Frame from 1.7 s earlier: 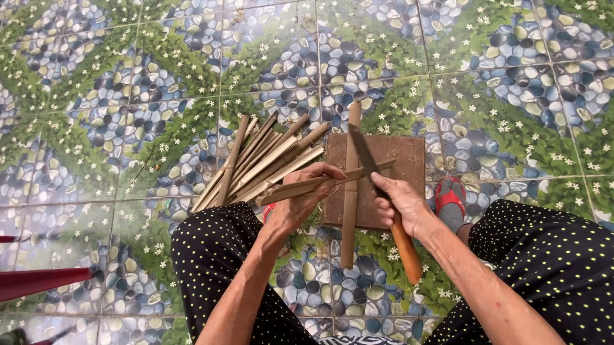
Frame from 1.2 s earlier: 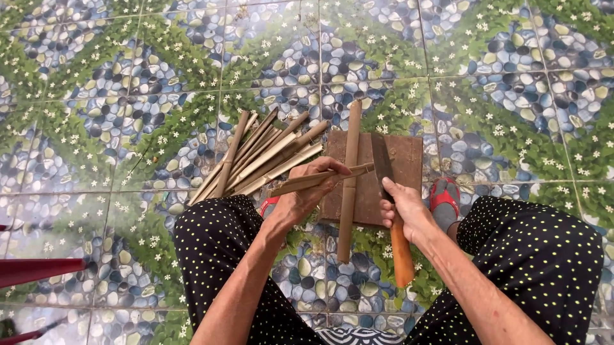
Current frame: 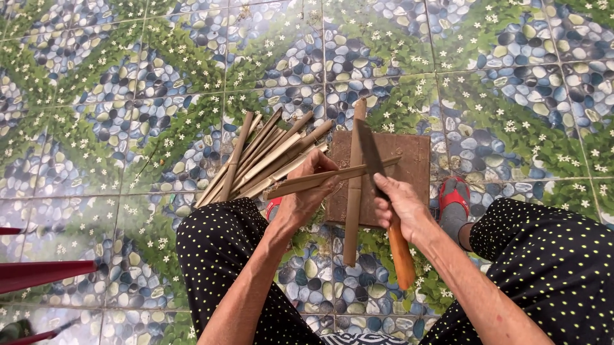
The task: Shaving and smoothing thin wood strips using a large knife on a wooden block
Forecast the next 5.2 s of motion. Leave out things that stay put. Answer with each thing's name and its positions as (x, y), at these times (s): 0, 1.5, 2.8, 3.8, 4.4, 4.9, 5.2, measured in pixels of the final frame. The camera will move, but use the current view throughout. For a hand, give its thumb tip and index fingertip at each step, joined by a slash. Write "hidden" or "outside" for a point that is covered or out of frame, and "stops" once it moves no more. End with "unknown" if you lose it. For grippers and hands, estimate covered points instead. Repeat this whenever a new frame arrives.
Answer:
large knife with orange wooden handle: (385, 202) (394, 165) (393, 195) (362, 217) (417, 170) (380, 188) (389, 189)
split bamboo strip: (332, 177) (332, 184) (331, 177) (351, 196) (337, 212) (352, 230) (360, 232)
left hand: (338, 178)/(335, 171) (346, 182)/(344, 174) (343, 180)/(340, 170) (361, 204)/(351, 204) (320, 147)/(323, 148) (355, 166)/(355, 160) (370, 185)/(371, 165)
right hand: (375, 174)/(376, 189) (377, 163)/(384, 172) (384, 181)/(381, 184) (347, 220)/(346, 206) (399, 167)/(395, 168) (356, 177)/(363, 189) (367, 176)/(375, 182)

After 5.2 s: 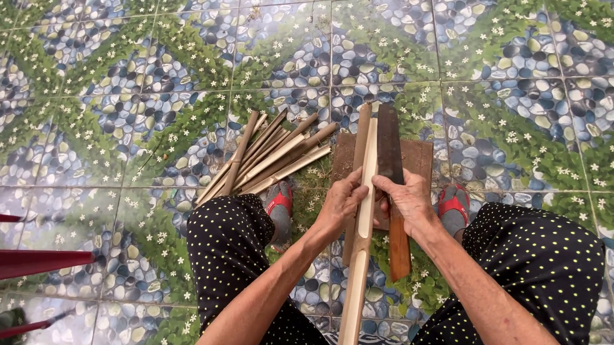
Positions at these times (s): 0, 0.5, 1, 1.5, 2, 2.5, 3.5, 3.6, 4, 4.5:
large knife with orange wooden handle: (393, 192) (418, 182) (410, 187) (405, 160) (508, 147) (520, 138) (510, 135) (512, 137) (505, 136) (500, 136)
split bamboo strip: (363, 233) (379, 219) (330, 174) (374, 147) (520, 89) (539, 82) (515, 85) (517, 87) (510, 88) (502, 89)
left hand: (375, 187)/(376, 168) (391, 225)/(398, 196) (357, 173)/(353, 169) (388, 169)/(378, 158) (253, 180)/(261, 179) (263, 167)/(269, 167) (265, 200)/(269, 198) (265, 200)/(269, 199) (269, 201)/(272, 199) (272, 203)/(274, 201)
right hand: (371, 178)/(379, 184) (404, 175)/(412, 169) (400, 172)/(404, 166) (375, 167)/(387, 164) (470, 131)/(489, 126) (483, 122)/(505, 123) (470, 122)/(489, 125) (471, 123)/(490, 127) (466, 124)/(484, 128) (459, 125)/(479, 128)

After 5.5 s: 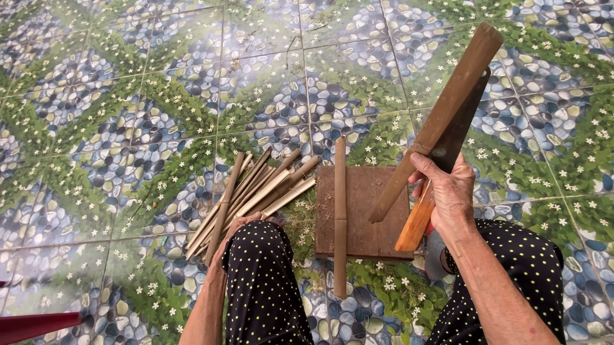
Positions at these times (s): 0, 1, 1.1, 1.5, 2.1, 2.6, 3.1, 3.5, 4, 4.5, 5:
large knife with orange wooden handle: (444, 162) (445, 165) (446, 165) (439, 163) (408, 168) (379, 193) (387, 228) (387, 228) (384, 230) (381, 235) (375, 233)
split bamboo strip: (436, 123) (437, 127) (438, 127) (430, 127) (386, 150) (329, 181) (304, 184) (299, 184) (295, 185) (291, 186) (290, 187)
left hand: (262, 248)/(263, 245) (259, 225)/(260, 222) (259, 226)/(260, 223) (243, 227)/(241, 233) (272, 172)/(272, 159) (363, 192)/(360, 188) (307, 172)/(308, 173) (291, 177)/(287, 176) (269, 174)/(266, 174) (266, 174)/(261, 180) (265, 174)/(260, 180)
right hand: (409, 155)/(427, 156) (410, 157)/(428, 159) (411, 157)/(429, 160) (405, 156)/(423, 159) (378, 171)/(389, 165) (350, 194)/(360, 189) (383, 206)/(379, 209) (383, 208)/(382, 211) (377, 207)/(378, 213) (374, 211)/(378, 217) (365, 208)/(369, 214)

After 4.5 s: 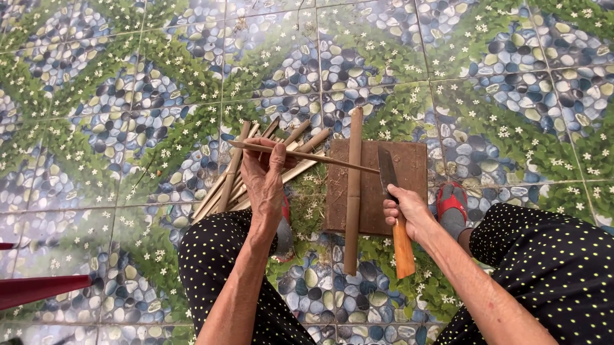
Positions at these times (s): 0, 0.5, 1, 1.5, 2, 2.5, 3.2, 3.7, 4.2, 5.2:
split bamboo strip: (307, 156) (306, 158) (310, 159) (307, 158) (314, 160) (308, 159) (314, 162) (327, 160) (325, 158) (321, 156)
left hand: (281, 143)/(275, 148) (280, 143)/(274, 148) (284, 145)/(277, 151) (287, 144)/(281, 152) (285, 142)/(278, 149) (283, 145)/(276, 151) (291, 149)/(282, 147) (307, 156)/(305, 149) (305, 152)/(305, 146) (272, 144)/(275, 146)
right hand: (388, 185)/(392, 192) (380, 183)/(384, 189) (383, 183)/(385, 189) (390, 186)/(392, 193) (402, 189)/(400, 194) (383, 186)/(385, 193) (390, 189)/(390, 193) (394, 184)/(393, 189) (389, 184)/(387, 186) (402, 180)/(401, 187)

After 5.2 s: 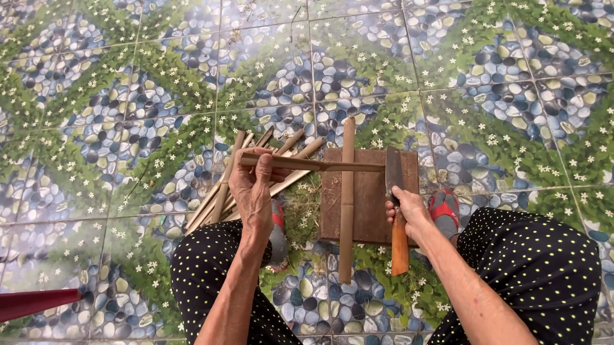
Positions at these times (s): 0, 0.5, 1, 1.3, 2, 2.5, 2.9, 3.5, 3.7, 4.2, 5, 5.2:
large knife with orange wooden handle: (396, 209) (396, 210) (396, 210) (396, 210) (390, 212) (377, 216) (376, 218) (374, 208) (374, 209) (375, 213) (359, 217) (373, 211)
split bamboo strip: (314, 164) (311, 164) (313, 164) (314, 163) (311, 163) (326, 165) (337, 168) (336, 169) (335, 169) (341, 171) stops
left hand: (265, 153)/(268, 155) (253, 152)/(266, 153) (267, 157)/(266, 152) (268, 156)/(267, 153) (271, 157)/(270, 153) (284, 161)/(283, 156) (298, 165)/(297, 160) (297, 165)/(299, 161) (299, 167)/(300, 162) (303, 169)/(304, 164) stops
right hand: (394, 187)/(394, 193) (394, 189)/(394, 195) (393, 189)/(390, 195) (394, 189)/(389, 195) (383, 187)/(384, 195) (368, 189)/(367, 196) (367, 193)/(365, 198) (367, 184)/(368, 190) (371, 184)/(367, 189) (370, 187)/(366, 195) (350, 192)/(350, 204) (370, 184)/(365, 193)

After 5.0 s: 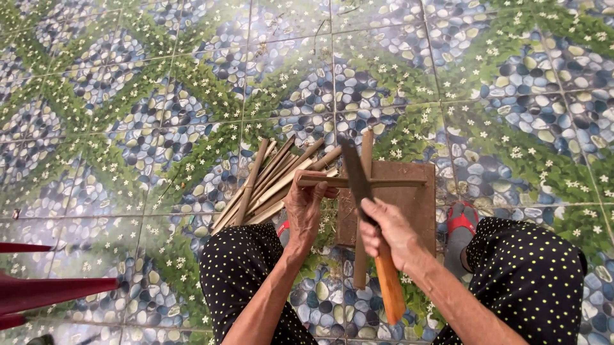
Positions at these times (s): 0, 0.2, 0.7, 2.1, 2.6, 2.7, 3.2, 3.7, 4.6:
large knife with orange wooden handle: (372, 226) (387, 222) (375, 220) (399, 216) (407, 219) (405, 219) (377, 222) (391, 222) (403, 219)
split bamboo strip: (361, 182) (359, 183) (361, 182) (341, 174) (336, 175) stops
left hand: (321, 179)/(322, 175) (322, 178)/(323, 174) (325, 179)/(325, 177) (301, 166)/(303, 166) (298, 163)/(295, 166) (297, 162)/(295, 166) (299, 164)/(295, 167) (304, 164)/(297, 166) (311, 172)/(306, 162)
right hand: (365, 203)/(365, 214) (384, 196)/(379, 204) (366, 194)/(360, 205) (394, 192)/(390, 198) (406, 199)/(400, 204) (404, 199)/(398, 204) (372, 199)/(370, 207) (388, 196)/(384, 206) (402, 196)/(397, 203)

